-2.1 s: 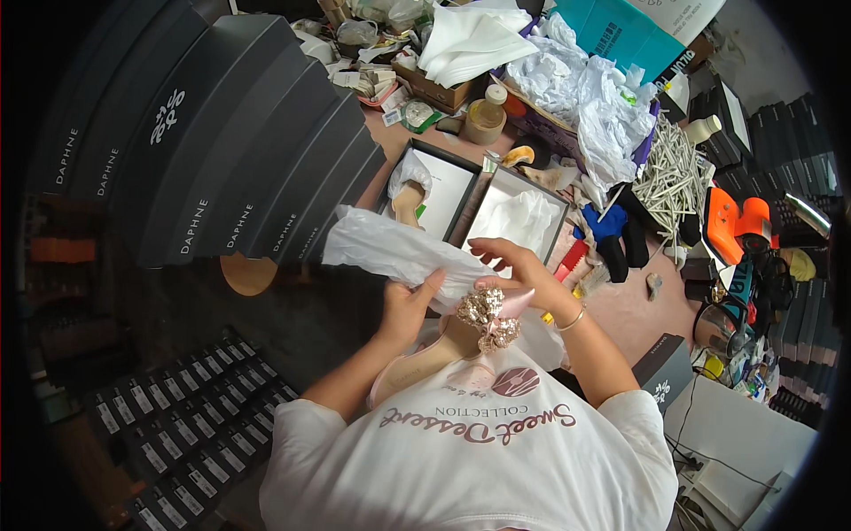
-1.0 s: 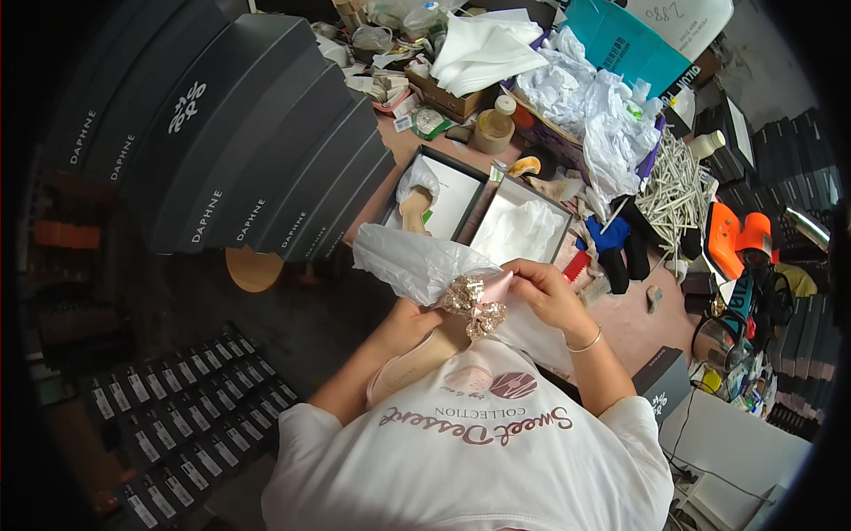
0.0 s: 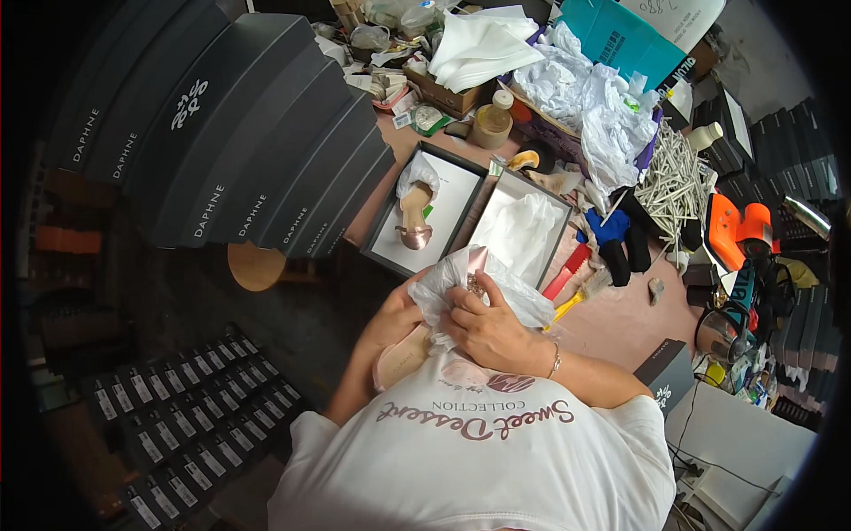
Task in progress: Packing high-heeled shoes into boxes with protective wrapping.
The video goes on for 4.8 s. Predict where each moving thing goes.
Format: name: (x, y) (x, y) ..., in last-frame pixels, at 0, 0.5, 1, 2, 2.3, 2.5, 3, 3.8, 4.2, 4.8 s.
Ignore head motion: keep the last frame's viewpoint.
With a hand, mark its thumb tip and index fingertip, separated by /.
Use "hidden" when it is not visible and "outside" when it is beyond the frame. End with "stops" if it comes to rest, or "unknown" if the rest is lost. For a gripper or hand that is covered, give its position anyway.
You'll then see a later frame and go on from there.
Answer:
pink high-heeled shoe: (428, 332) (435, 320) (419, 292) (464, 272) (465, 279) (461, 282) (453, 288) (460, 277) (476, 277) (499, 262)
white tissue paper strip: (459, 285) (477, 295) (477, 262) (484, 255) (469, 232) (459, 235) (448, 235) (453, 231) (476, 226) (503, 225)
left hand: (433, 303)/(443, 268) (435, 302)/(439, 266) (415, 271)/(418, 235) (468, 236)/(451, 203) (457, 262)/(447, 210) (441, 258)/(441, 216) (443, 254)/(426, 204) (449, 256)/(432, 209) (471, 253)/(457, 197) (414, 223)/(391, 199)
right hand: (460, 338)/(449, 323) (490, 269)/(489, 265) (505, 243)/(513, 252) (474, 228)/(475, 226) (452, 261)/(453, 249) (444, 283)/(442, 270) (459, 280)/(465, 246) (457, 254)/(472, 230) (487, 256)/(495, 223) (511, 248)/(519, 223)

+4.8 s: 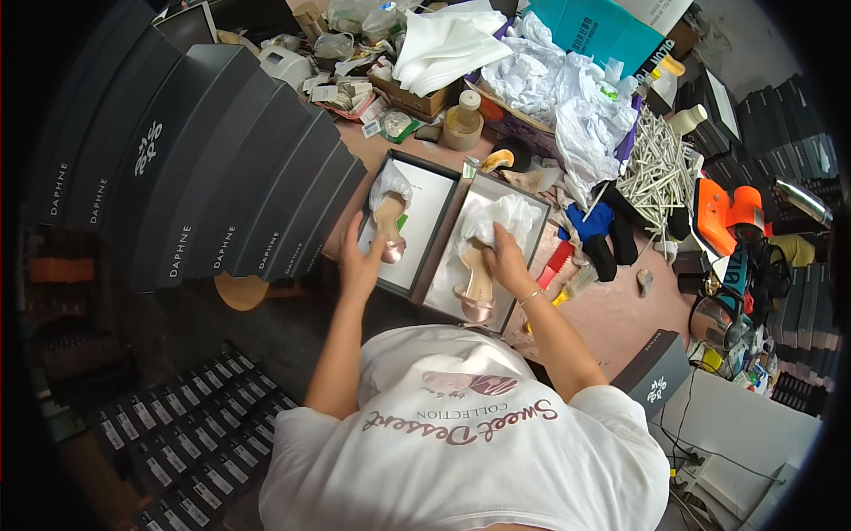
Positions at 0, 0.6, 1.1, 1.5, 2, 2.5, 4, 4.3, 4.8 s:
pink high-heeled shoe: (477, 268) (481, 301) (477, 288) (474, 276) (470, 261) (489, 262) (523, 304) (593, 317) (592, 326)
pink high-heeled shoe: (390, 214) (417, 234) (424, 287) (415, 279) (344, 245) (402, 224) (411, 257) (438, 247) (474, 242)
white tissue paper strip: (480, 228) hidden hidden hidden (473, 224) (500, 235) (546, 254) (603, 290) (611, 303)
left hand: (386, 237)/(362, 214) (415, 271)/(396, 236) (417, 263)/(402, 225) (415, 247)/(411, 210) (361, 258)/(399, 260) (402, 252)/(401, 242) (407, 264)/(432, 252) (439, 246)/(450, 228) (451, 246)/(460, 239)
right hand: (490, 251)/(496, 225) (421, 227)/(451, 173) (447, 255)/(452, 218) (446, 257)/(450, 217) (455, 282)/(466, 261) (478, 299)/(494, 284) (510, 335)/(514, 303) (580, 328)/(588, 318) (495, 267)/(473, 261)

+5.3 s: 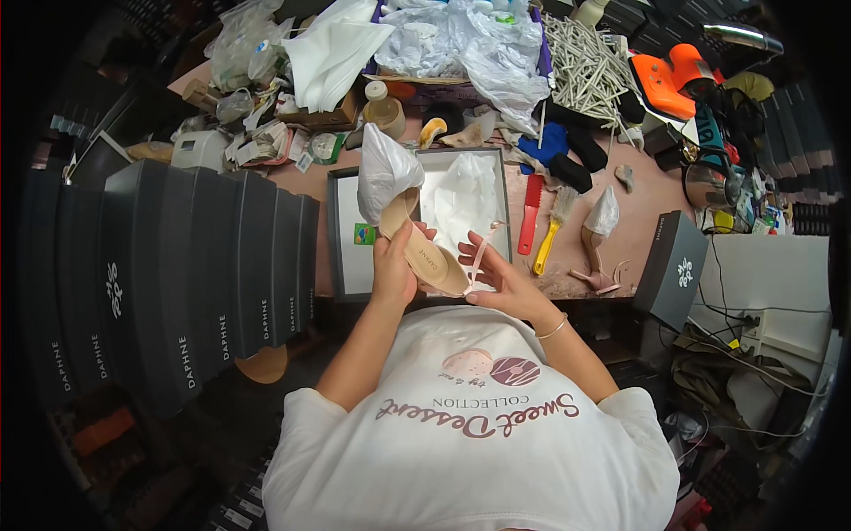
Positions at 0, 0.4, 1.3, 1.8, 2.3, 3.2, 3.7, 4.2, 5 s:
pink high-heeled shoe: (407, 226) (423, 228) (559, 249) (535, 249) (524, 254) (424, 294) (465, 291) (482, 254) hidden
white shoe dust bag: (463, 199) (463, 199) (460, 295) (419, 202) (420, 203) (380, 259) (402, 258) (448, 325) (403, 243)
left hand: (405, 221)/(414, 222) (425, 237)/(431, 228) (395, 296)/(399, 288) (352, 175)/(335, 155) (431, 272)/(418, 251) (360, 267)/(353, 258) (395, 259)/(389, 242) (468, 351)/(491, 346) (390, 326)/(385, 313)
right hand: (474, 295)/(469, 237) (439, 320)/(450, 244) (557, 286)/(563, 238) (537, 297)/(537, 243) (535, 300)/(524, 244) (438, 326)/(422, 276) (505, 323)/(464, 282) (462, 297)/(448, 278) (456, 209)/(455, 208)

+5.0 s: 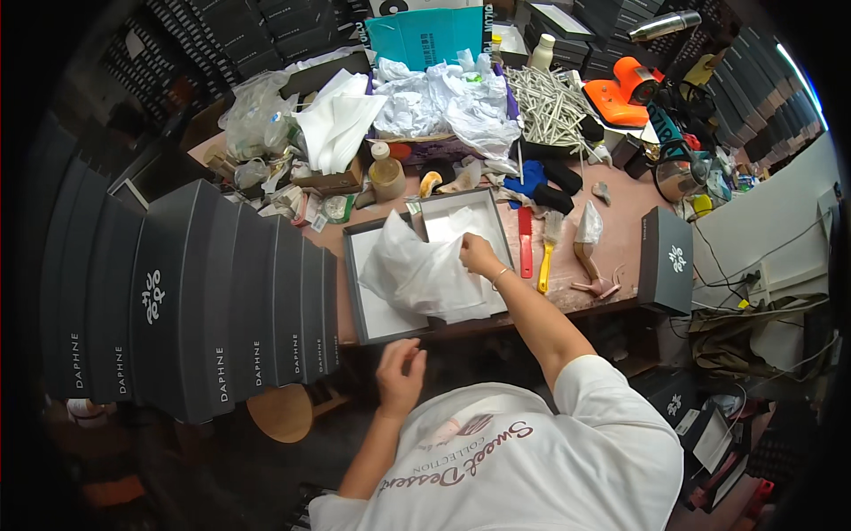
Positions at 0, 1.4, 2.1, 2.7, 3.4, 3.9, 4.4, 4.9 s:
pink high-heeled shoe: (586, 252) (586, 252) (586, 252) (586, 252) (567, 236) (583, 345) (565, 318) (592, 322)
white tissue paper strip: (588, 223) (588, 223) (588, 223) (588, 223) (569, 210) (552, 292) (544, 283) hidden
white shoe dust bag: (419, 272) (408, 294) stops
white shoe dust bag: (459, 223) (455, 249) (471, 256) (441, 281) (476, 265) (532, 268) (539, 299) (614, 316)
left hand: (417, 350)/(410, 338) (454, 323)/(446, 305) (425, 244)/(428, 239) (425, 329)/(423, 304) (408, 276)/(410, 255) (500, 241)/(506, 226) (519, 274)/(525, 263) (577, 399)/(603, 387)
right hand: (459, 249)/(458, 249) (434, 270)/(431, 253) (514, 258)/(518, 230) (541, 276)/(547, 269) (561, 271)/(569, 252) (654, 355)/(603, 343) (618, 332)/(585, 323) (593, 308)/(577, 283)

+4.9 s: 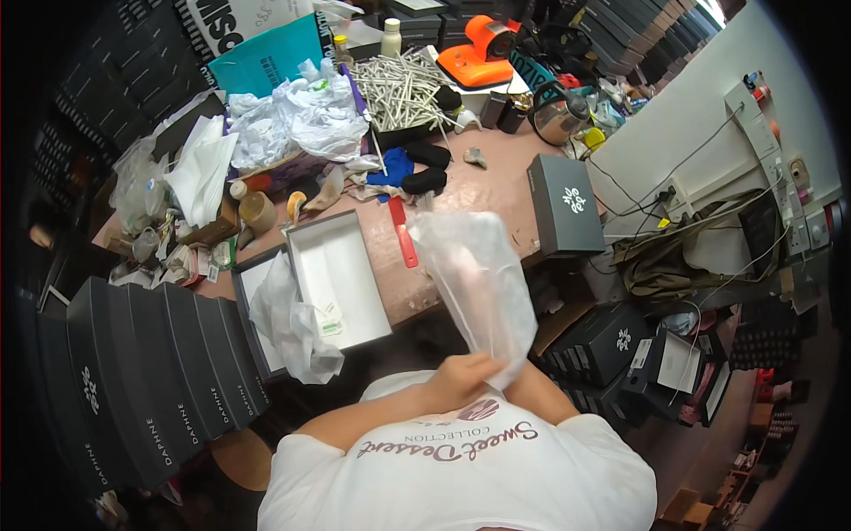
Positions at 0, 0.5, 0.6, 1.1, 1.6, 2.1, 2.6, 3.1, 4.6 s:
pink high-heeled shoe: (476, 295) (470, 266) (465, 263) (468, 202) (469, 210) stops
white shoe dust bag: (476, 289) (462, 261) (441, 261) (330, 283) (313, 311) (404, 325) (503, 311) hidden hidden
left hand: (487, 377)/(508, 359) (373, 267)/(390, 259) (331, 278)/(346, 264) (240, 319)/(256, 318) (204, 330)/(212, 314) (397, 331)/(400, 304) (436, 298)/(433, 288) (475, 255)/(475, 234) (333, 217)/(324, 202)
right hand: (467, 282)/(448, 260) (487, 288)/(475, 261) (499, 282)/(482, 256) (462, 253)/(453, 214) (376, 301)/(370, 301) (413, 340)/(423, 292) (509, 310)/(516, 304) (495, 258)/(499, 256) (492, 359)/(491, 357)

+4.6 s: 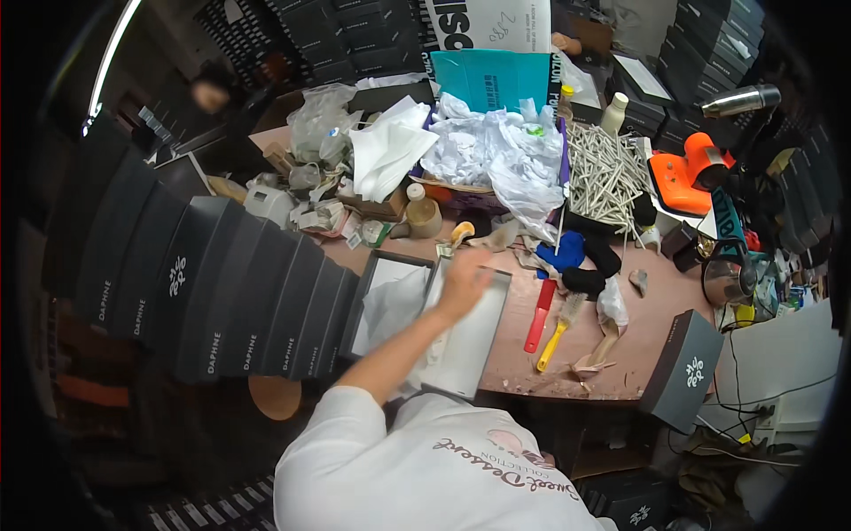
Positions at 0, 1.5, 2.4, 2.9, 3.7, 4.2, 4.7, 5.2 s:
pink high-heeled shoe: (606, 332) (606, 332) (610, 330) (565, 419) (549, 397) (563, 371) (567, 395) (562, 394)
white tissue paper strip: (612, 304) (612, 304) (618, 301) (531, 368) hidden hidden hidden hidden
white shoe dust bag: hidden (488, 284) (477, 347) (542, 344) (513, 358) (552, 348) (573, 394) (575, 394)
left hand: (490, 274)/(490, 256) (474, 315)/(475, 320) (434, 301)/(435, 296) (519, 318)/(514, 315) (519, 349)/(521, 352) (547, 413)/(549, 410) (545, 358)/(543, 358) (540, 376)/(537, 368)
right hand: (532, 457)/(532, 455) (482, 312)/(484, 300) (580, 365)/(596, 354) (615, 442)/(590, 423) (610, 402)/(576, 390) (578, 397)/(572, 376) (562, 406)/(583, 397) (623, 370)/(615, 353)

